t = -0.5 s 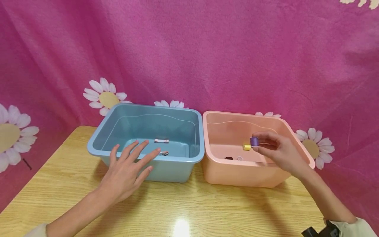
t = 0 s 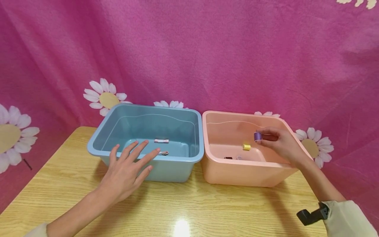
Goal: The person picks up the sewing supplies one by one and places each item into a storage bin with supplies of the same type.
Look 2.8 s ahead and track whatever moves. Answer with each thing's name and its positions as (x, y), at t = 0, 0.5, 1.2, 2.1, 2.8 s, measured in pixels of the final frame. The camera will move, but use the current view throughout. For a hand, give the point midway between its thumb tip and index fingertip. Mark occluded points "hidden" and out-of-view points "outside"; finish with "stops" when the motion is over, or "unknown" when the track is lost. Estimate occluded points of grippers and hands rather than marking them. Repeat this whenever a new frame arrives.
purple thread spool: (258, 136) (249, 139) (243, 145) (245, 148) (247, 152)
right hand: (255, 137) (248, 139) (243, 145) stops

